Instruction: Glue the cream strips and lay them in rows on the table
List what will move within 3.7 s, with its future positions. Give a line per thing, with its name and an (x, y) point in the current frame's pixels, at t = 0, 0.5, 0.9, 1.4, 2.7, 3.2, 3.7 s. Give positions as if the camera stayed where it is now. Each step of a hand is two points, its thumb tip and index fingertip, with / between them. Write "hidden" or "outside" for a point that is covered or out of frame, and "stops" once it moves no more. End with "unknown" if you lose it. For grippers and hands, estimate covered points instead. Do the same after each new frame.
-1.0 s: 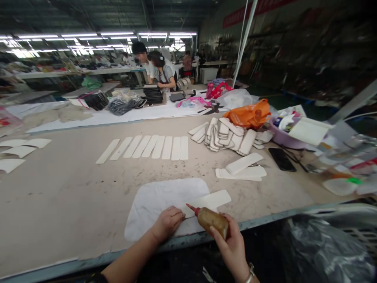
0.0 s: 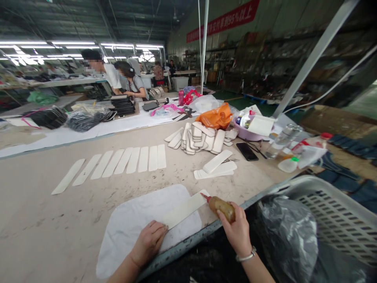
amber glue bottle with red nozzle: (221, 208) (196, 227) (193, 232) (215, 225) (224, 205) (231, 214) (211, 226)
right hand: (220, 212)/(228, 203) (199, 233)/(205, 218) (193, 236)/(199, 221) (215, 228)/(221, 216) (225, 209)/(232, 202) (230, 215)/(237, 208) (210, 226)/(215, 214)

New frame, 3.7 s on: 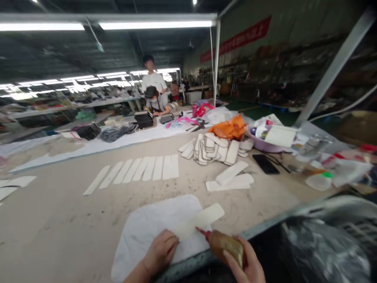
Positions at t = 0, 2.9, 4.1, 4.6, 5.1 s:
cream strip: (199, 222) hidden hidden hidden (83, 187)

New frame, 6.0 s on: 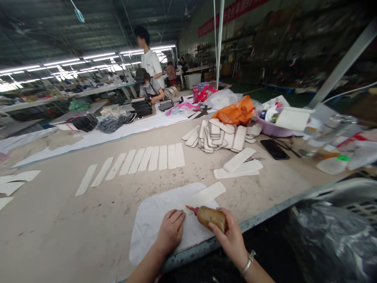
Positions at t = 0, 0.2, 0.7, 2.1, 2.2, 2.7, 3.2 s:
amber glue bottle with red nozzle: (210, 218) (207, 215) (230, 205) (233, 212) (240, 208) (220, 214) (244, 200)
right hand: (213, 224)/(218, 210) (208, 221)/(213, 208) (231, 208)/(238, 200) (234, 214)/(241, 205) (242, 210)/(249, 202) (223, 219)/(228, 206) (245, 202)/(253, 196)

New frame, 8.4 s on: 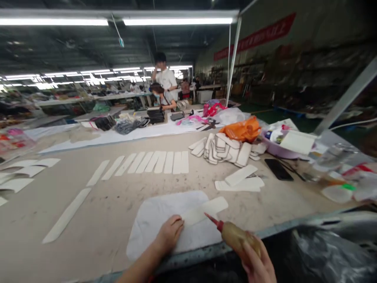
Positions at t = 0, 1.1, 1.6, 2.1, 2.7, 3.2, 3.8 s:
amber glue bottle with red nozzle: (239, 238) (237, 222) (222, 229) (213, 238) (250, 226) (223, 232) (247, 217)
right hand: (247, 244)/(249, 235) (238, 224)/(246, 218) (224, 234)/(230, 223) (215, 241)/(221, 229) (251, 228)/(259, 223) (224, 236)/(230, 225) (249, 218)/(257, 214)

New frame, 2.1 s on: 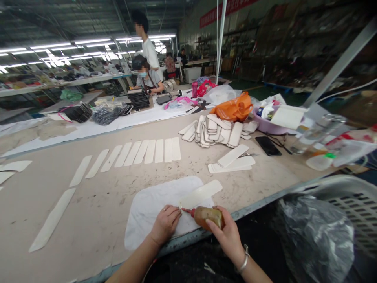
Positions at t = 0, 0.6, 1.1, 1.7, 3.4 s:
amber glue bottle with red nozzle: (208, 218) (241, 202) (217, 211) (239, 194) hidden
cream strip: (199, 195) (198, 196) (199, 196) (198, 195) (116, 199)
left hand: (179, 215)/(183, 214) (180, 214)/(183, 213) (180, 214)/(184, 213) (180, 211)/(181, 215) (104, 226)/(107, 224)
right hand: (210, 220)/(215, 208) (243, 204)/(250, 198) (218, 214)/(223, 203) (241, 195)/(248, 190) unknown

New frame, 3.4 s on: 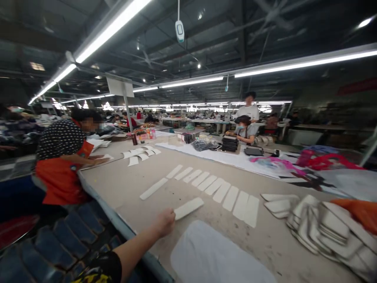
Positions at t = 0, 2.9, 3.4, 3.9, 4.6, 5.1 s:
cream strip: (187, 208) (163, 193) stops

